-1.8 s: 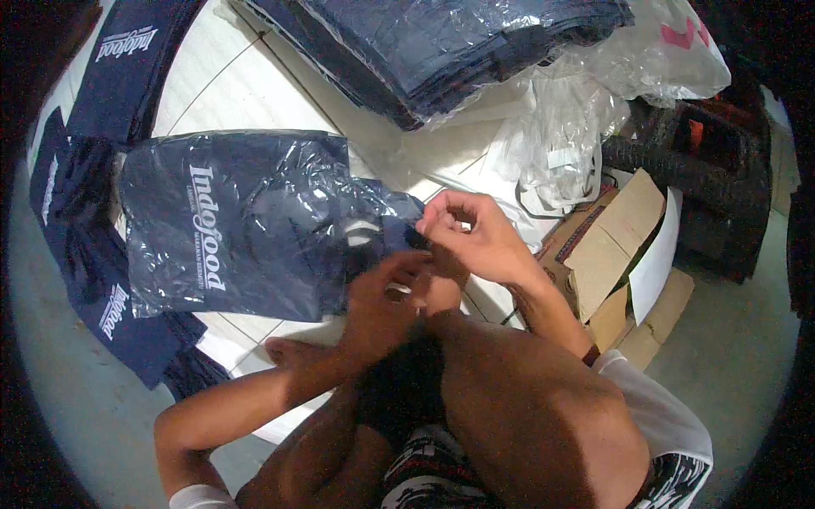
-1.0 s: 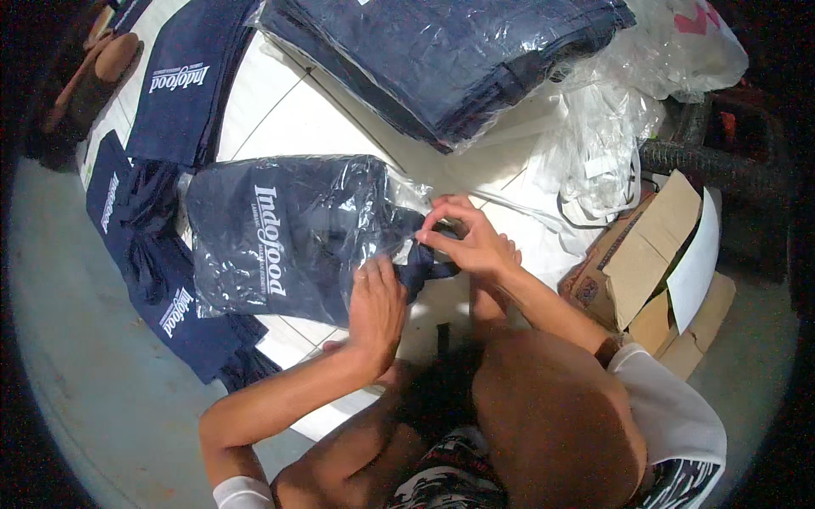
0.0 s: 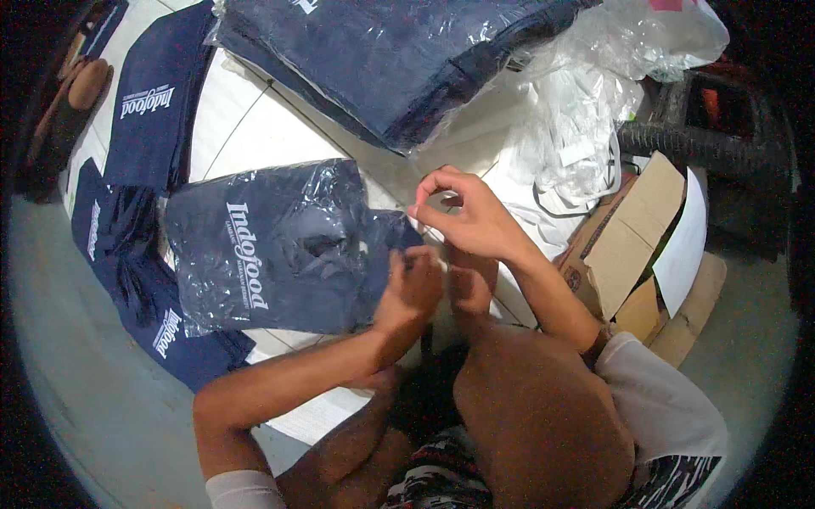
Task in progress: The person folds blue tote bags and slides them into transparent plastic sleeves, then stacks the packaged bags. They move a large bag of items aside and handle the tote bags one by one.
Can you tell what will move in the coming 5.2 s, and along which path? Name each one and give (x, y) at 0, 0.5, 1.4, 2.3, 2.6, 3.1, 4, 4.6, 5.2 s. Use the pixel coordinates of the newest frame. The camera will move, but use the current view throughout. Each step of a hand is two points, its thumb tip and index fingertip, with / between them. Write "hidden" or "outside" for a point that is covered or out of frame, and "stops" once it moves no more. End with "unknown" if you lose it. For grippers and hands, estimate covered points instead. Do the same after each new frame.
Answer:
blue Indofood tote bag in clear plastic sleeve: (278, 248) (271, 250) (197, 289) (256, 244) (240, 266) (249, 253) (249, 254) (254, 239) (233, 253)
left hand: (420, 275)/(417, 261) (362, 286)/(355, 276) (295, 352)/(271, 325) (307, 340)/(303, 333) (269, 370)/(261, 363) (283, 310)/(274, 315) (260, 289)/(253, 290) (283, 277)/(267, 277) (285, 292)/(276, 296)
right hand: (412, 215)/(423, 208) (380, 242)/(388, 232) (242, 316)/(240, 298) (239, 350)/(238, 340) (235, 352)/(236, 345) (235, 367)/(233, 361) (248, 366)/(243, 358) (233, 312)/(235, 308) (250, 340)/(247, 343)

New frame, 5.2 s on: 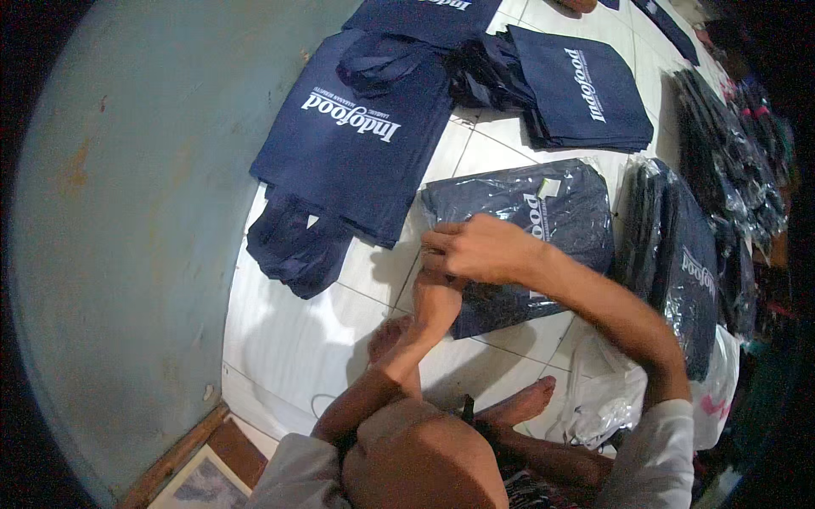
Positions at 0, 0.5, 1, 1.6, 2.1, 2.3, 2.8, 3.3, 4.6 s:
blue Indofood tote bag in clear plastic sleeve: (522, 229) (525, 231) (524, 242) (530, 241) (529, 245) (530, 246) (534, 240) stops
left hand: (463, 271)/(451, 260) (490, 312)/(474, 281) (449, 271)/(453, 250) (470, 254)/(466, 248) (466, 257)/(461, 252) (466, 255)/(460, 251) (461, 258)/(455, 255) (461, 256)/(456, 256) (479, 244)/(473, 242)
right hand: (447, 266)/(435, 259) (495, 270)/(478, 256) (493, 278)/(477, 266) (495, 266)/(506, 246) (475, 260)/(476, 254) (485, 259)/(476, 256) (490, 269)/(486, 247) (479, 268)/(481, 261) (495, 253)/(494, 250)

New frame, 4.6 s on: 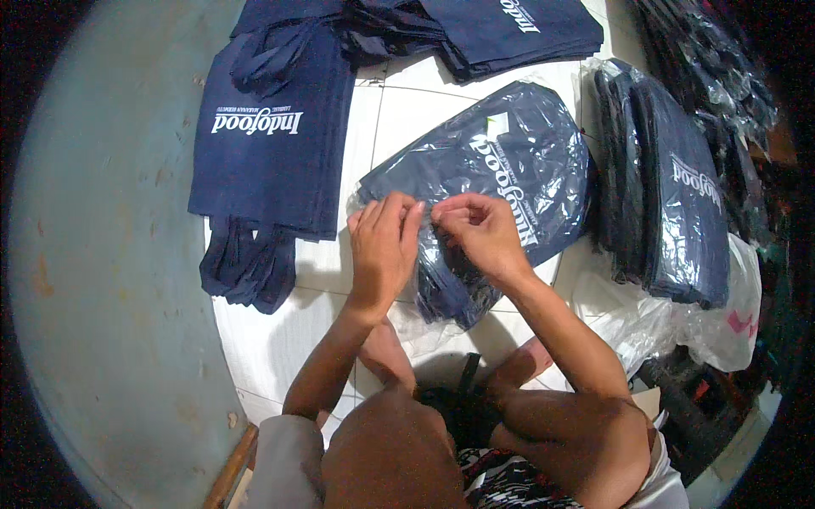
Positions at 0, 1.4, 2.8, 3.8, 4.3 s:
left hand: (416, 211)/(411, 210) (380, 183)/(376, 180) (402, 326)/(398, 312) (393, 327)/(394, 321) (380, 327)/(381, 320)
right hand: (438, 215)/(437, 211) (433, 248)/(430, 214) (432, 320)/(426, 312) (411, 331)/(412, 318) (409, 311)/(395, 302)

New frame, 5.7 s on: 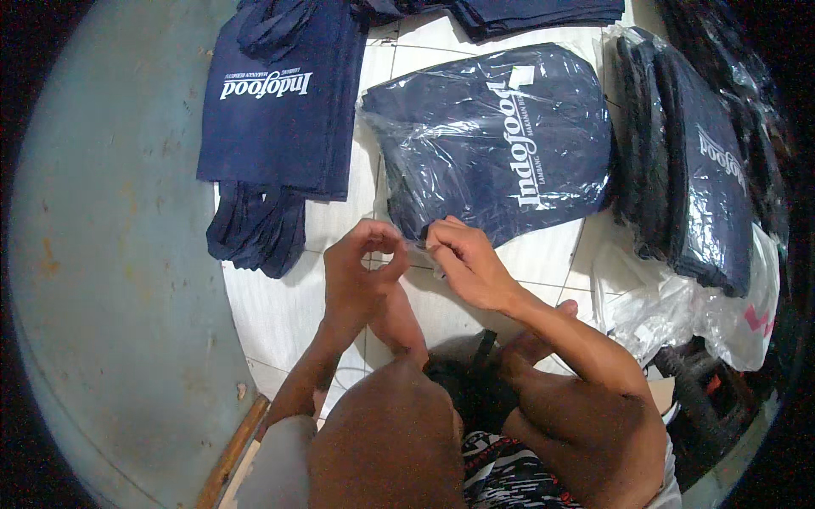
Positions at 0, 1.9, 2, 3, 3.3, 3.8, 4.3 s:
left hand: (403, 252)/(395, 237) (388, 262)/(387, 256) (389, 261)/(387, 256) (417, 231)/(414, 211) (411, 232)/(408, 222) (401, 231)/(399, 222) (415, 227)/(422, 217)
right hand: (437, 248)/(442, 253) (416, 261)/(416, 254) (418, 259)/(417, 252) (441, 218)/(436, 219) (435, 221)/(434, 219) (433, 224)/(434, 220) (441, 233)/(439, 230)

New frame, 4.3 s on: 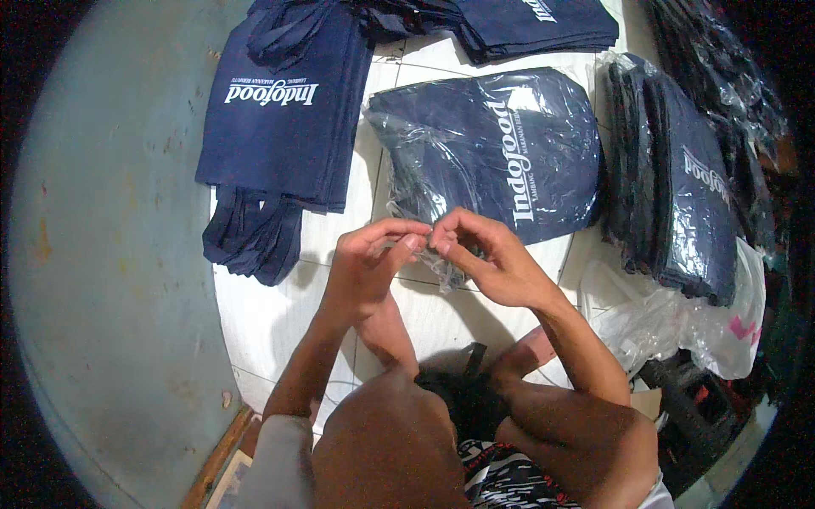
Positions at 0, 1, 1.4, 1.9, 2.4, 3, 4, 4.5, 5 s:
blue Indofood tote bag in clear plastic sleeve: (486, 162) (487, 161) (487, 161) (486, 172) (486, 169) (490, 168) (575, 138) (574, 137) (565, 138)
left hand: (414, 239)/(421, 230) (423, 257)/(424, 242) (425, 261)/(423, 247) (411, 303)/(403, 301) (402, 309)/(398, 300) (442, 270)/(442, 268) (584, 241)/(579, 232) (582, 257)/(574, 235) (572, 262)/(568, 237)
right hand: (440, 246)/(437, 243) (439, 251)/(439, 246) (438, 244)/(442, 257) (404, 275)/(423, 273) (422, 259)/(432, 262) (455, 275)/(456, 272) (604, 273)/(632, 239) (615, 273)/(635, 240) (613, 257)/(611, 253)

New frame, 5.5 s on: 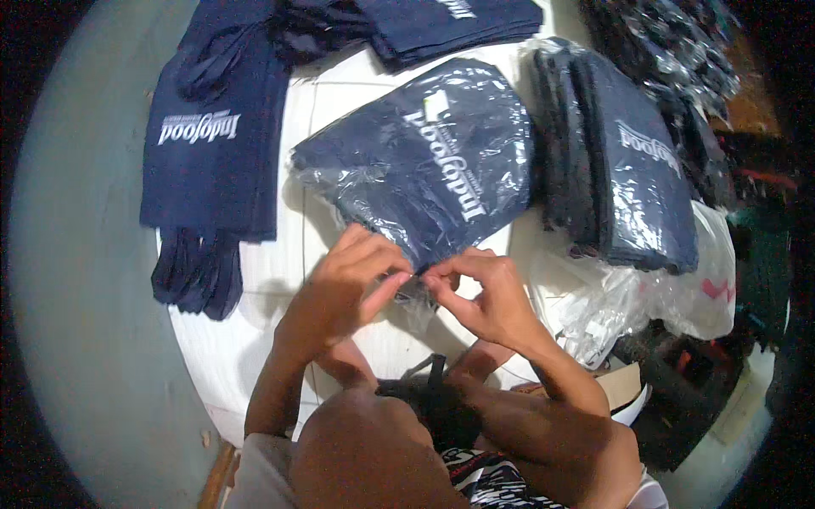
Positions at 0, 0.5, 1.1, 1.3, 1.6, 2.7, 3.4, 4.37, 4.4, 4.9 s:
blue Indofood tote bag in clear plastic sleeve: (420, 165) (409, 173) (409, 175) (407, 174) (408, 173) (404, 169) (405, 171) (406, 170) (405, 170) (412, 163)
left hand: (397, 278)/(402, 266) (366, 292)/(369, 279) (366, 296)/(371, 284) (366, 298)/(371, 286) (369, 301)/(377, 286) (378, 298)/(384, 286) (378, 295)/(381, 286) (373, 275)/(373, 266) (375, 274)/(374, 265) (396, 261)/(397, 251)
right hand: (434, 284)/(433, 277) (398, 285)/(401, 280) (394, 285)/(397, 284) (398, 280)/(397, 283) (398, 277)/(399, 284) (402, 289)/(382, 276) (408, 279)/(399, 252) (399, 298)/(405, 261) (397, 300)/(406, 256) (426, 269)/(437, 241)

